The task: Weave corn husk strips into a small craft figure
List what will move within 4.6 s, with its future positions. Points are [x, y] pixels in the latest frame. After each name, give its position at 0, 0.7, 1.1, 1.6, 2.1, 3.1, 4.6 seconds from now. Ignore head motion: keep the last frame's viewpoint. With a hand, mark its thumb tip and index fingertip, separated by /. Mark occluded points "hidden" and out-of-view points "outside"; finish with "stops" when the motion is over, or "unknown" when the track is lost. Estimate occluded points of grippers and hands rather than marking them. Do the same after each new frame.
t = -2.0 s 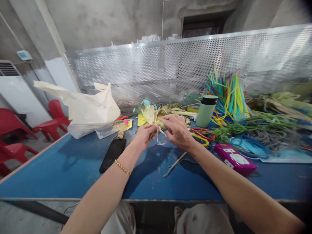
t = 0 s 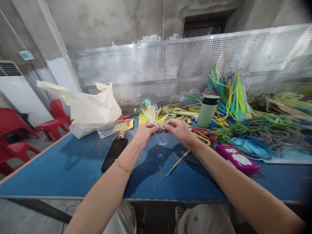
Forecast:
left hand: [163, 128]/[160, 129] [163, 130]/[161, 132] [167, 134]/[164, 137] [166, 135]/[163, 134] [165, 131]/[161, 131] [166, 133]/[162, 132] [162, 131]/[160, 131]
right hand: [161, 126]/[164, 128] [163, 126]/[161, 127] [162, 128]/[159, 129] [163, 129]/[161, 132] [172, 118]/[167, 122] [166, 123]/[166, 125] [170, 124]/[169, 125]

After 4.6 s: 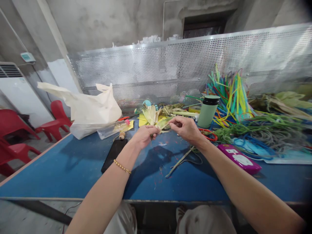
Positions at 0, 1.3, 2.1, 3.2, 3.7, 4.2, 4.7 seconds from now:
left hand: [162, 132]/[160, 131] [164, 133]/[160, 132] [164, 134]/[161, 132] [164, 136]/[161, 135] [166, 137]/[161, 136] [164, 142]/[163, 135] [167, 143]/[165, 141]
right hand: [170, 124]/[169, 125] [162, 124]/[163, 126] [165, 128]/[166, 131] [162, 131]/[163, 133] [164, 133]/[160, 132] [161, 136]/[161, 138] [159, 135]/[160, 135]

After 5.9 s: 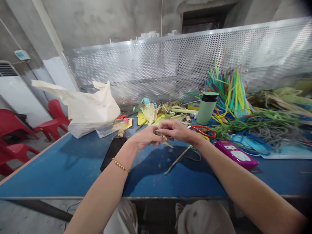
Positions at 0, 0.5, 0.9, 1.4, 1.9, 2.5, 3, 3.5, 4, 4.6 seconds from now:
small woven corn husk figure: [161, 136] [163, 137] [161, 128] [163, 130] [163, 129] [162, 131] [155, 127] [159, 125] stops
left hand: [166, 142]/[167, 137] [169, 133]/[162, 136] [166, 130]/[160, 131] [167, 131]/[160, 134] [168, 130]/[160, 133] [167, 133]/[161, 135] [160, 121]/[154, 122] [163, 124]/[159, 125] [162, 123]/[158, 124] [164, 125]/[162, 124]
right hand: [158, 132]/[161, 134] [158, 131]/[159, 133] [161, 125]/[164, 129] [162, 124]/[165, 128] [162, 122]/[163, 125] [160, 126]/[160, 128] [156, 125]/[158, 129] [161, 127]/[161, 130] [162, 128]/[163, 130] [160, 123]/[163, 128]

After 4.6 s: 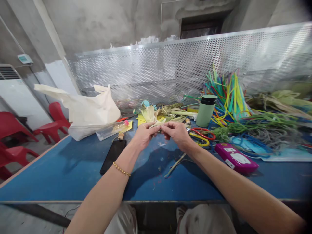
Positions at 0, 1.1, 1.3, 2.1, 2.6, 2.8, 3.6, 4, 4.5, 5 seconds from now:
small woven corn husk figure: [157, 127] [158, 127] [160, 127] [162, 131] [160, 129] [158, 129] [160, 129] stops
left hand: [164, 127]/[161, 127] [161, 124]/[158, 127] [163, 126]/[161, 131] [168, 131]/[163, 137] [164, 126]/[160, 133] [163, 125]/[158, 130] [163, 127]/[157, 132] [163, 128]/[160, 130] [162, 127]/[158, 127] [160, 128]/[158, 130]
right hand: [159, 126]/[162, 131] [161, 126]/[164, 131] [165, 121]/[165, 125] [160, 126]/[163, 129] [162, 119]/[161, 127] [158, 125]/[162, 132] [160, 125]/[166, 131] [161, 124]/[166, 129] [159, 127]/[161, 130] [158, 128]/[159, 130]

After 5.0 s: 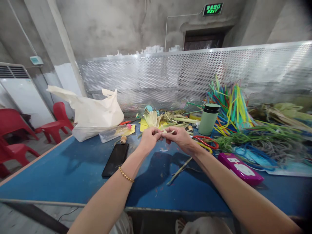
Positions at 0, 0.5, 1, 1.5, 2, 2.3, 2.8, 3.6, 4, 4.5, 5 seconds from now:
left hand: [163, 134]/[161, 135] [164, 134]/[161, 136] [162, 135]/[162, 135] [161, 135]/[160, 137] [166, 137]/[166, 136] [168, 133]/[164, 138] [170, 134]/[163, 139] [171, 138]/[165, 139] [165, 133]/[162, 136] [167, 136]/[161, 138] [168, 138]/[161, 138]

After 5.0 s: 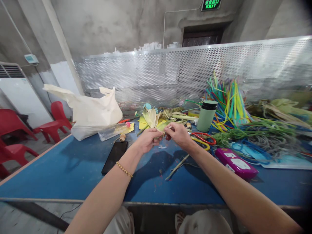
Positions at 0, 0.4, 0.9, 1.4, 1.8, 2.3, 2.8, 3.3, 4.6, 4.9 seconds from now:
left hand: [166, 134]/[159, 135] [164, 129]/[160, 132] [165, 131]/[160, 134] [165, 130]/[162, 133] [163, 128]/[160, 132] [164, 130]/[159, 133] [163, 128]/[158, 133] [163, 128]/[158, 132] [170, 136]/[165, 138] [171, 137]/[164, 140]

